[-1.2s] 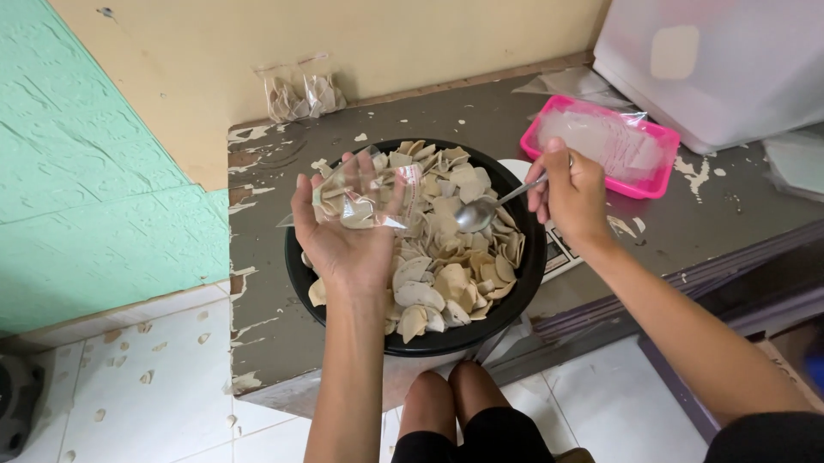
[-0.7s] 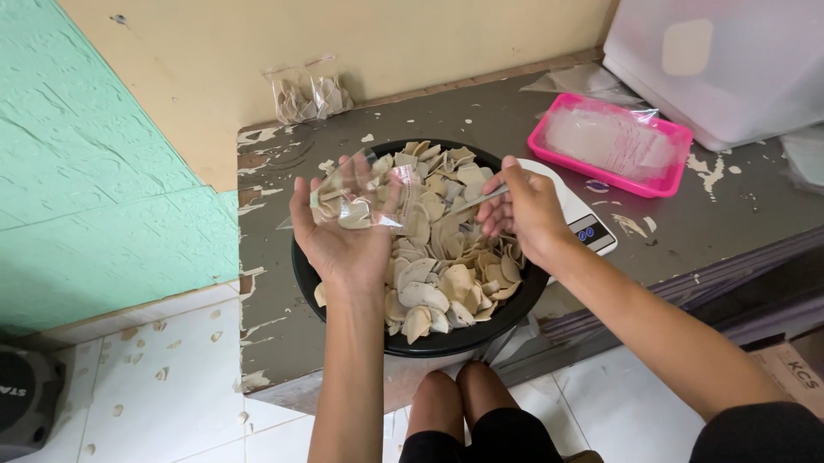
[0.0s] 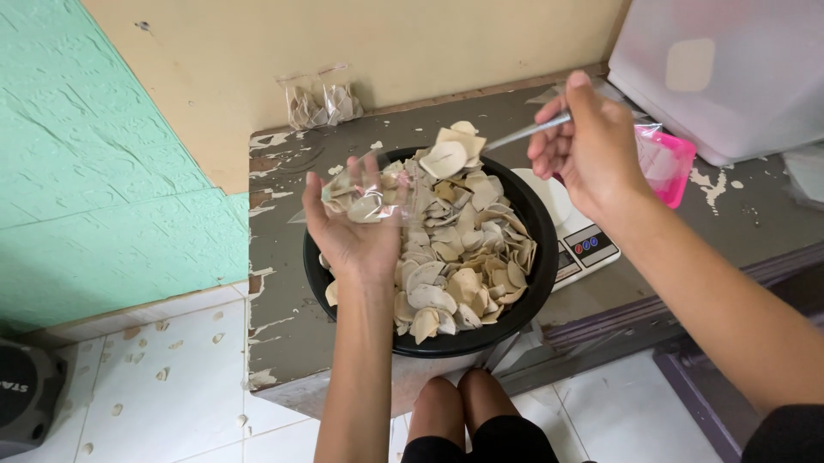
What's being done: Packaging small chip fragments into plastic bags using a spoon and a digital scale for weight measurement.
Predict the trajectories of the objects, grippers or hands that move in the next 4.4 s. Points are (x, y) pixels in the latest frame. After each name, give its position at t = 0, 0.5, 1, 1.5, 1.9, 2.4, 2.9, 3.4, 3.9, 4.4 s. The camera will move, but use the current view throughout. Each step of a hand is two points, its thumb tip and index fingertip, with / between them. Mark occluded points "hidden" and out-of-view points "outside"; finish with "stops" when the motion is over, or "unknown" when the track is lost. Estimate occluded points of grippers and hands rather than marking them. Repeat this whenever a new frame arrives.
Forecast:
metal spoon: (500, 141) (511, 143) (553, 223) (537, 223) (490, 218) (473, 215) (473, 208) (447, 162) (465, 300) (514, 204)
small clear plastic bag of chips: (364, 198) (363, 205) (375, 205) (383, 203) (374, 205) (358, 208) (349, 208) (378, 201) (334, 206) (347, 207)
left hand: (315, 176)/(337, 169) (301, 186)/(333, 179) (315, 191)/(342, 190) (327, 188)/(352, 191) (314, 189)/(338, 190) (295, 194)/(319, 196) (284, 197)/(311, 196) (326, 186)/(371, 168) (264, 200)/(313, 168) (281, 201)/(323, 183)
right hand: (575, 79)/(540, 117) (585, 74)/(541, 116) (580, 167)/(566, 217) (576, 167)/(548, 213) (531, 171)/(507, 208) (511, 169)/(486, 205) (508, 164)/(487, 198) (483, 112)/(458, 161) (500, 337)/(484, 314) (545, 191)/(529, 203)

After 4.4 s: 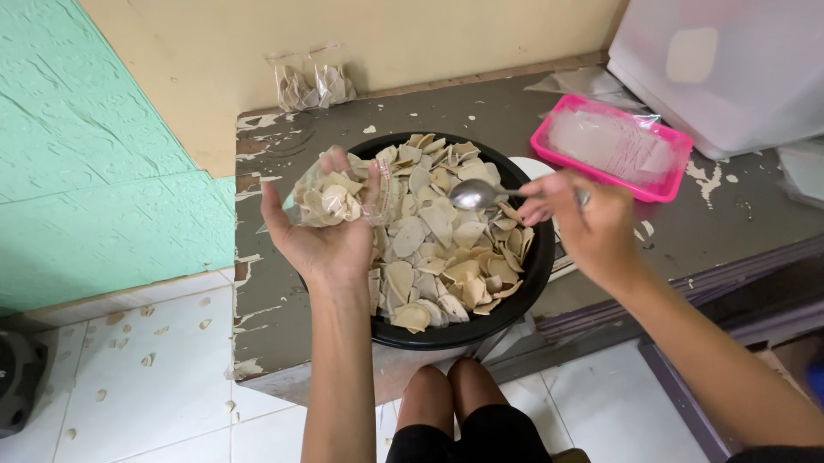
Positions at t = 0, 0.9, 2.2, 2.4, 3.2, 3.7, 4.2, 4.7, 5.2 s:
metal spoon: (512, 193) (475, 199) (428, 141) (446, 157) (487, 195) (492, 205) (467, 214) (470, 202) (480, 147)
small clear plastic bag of chips: (337, 193) (340, 197) (382, 190) (379, 181) (332, 194) (333, 198) (329, 200) (322, 199) (351, 195)
left hand: (267, 185)/(312, 167) (270, 188)/(306, 181) (322, 169)/(386, 145) (312, 170)/(367, 141) (268, 187)/(322, 165) (266, 194)/(317, 169) (266, 195)/(317, 172) (256, 193)/(308, 170) (297, 187)/(352, 159)
right hand: (545, 181)/(528, 193) (501, 166)/(471, 194) (450, 113)/(433, 140) (480, 130)/(459, 152) (505, 161)/(493, 199) (522, 150)/(495, 197) (492, 167)/(465, 207) (508, 156)/(481, 189) (523, 83)/(495, 124)

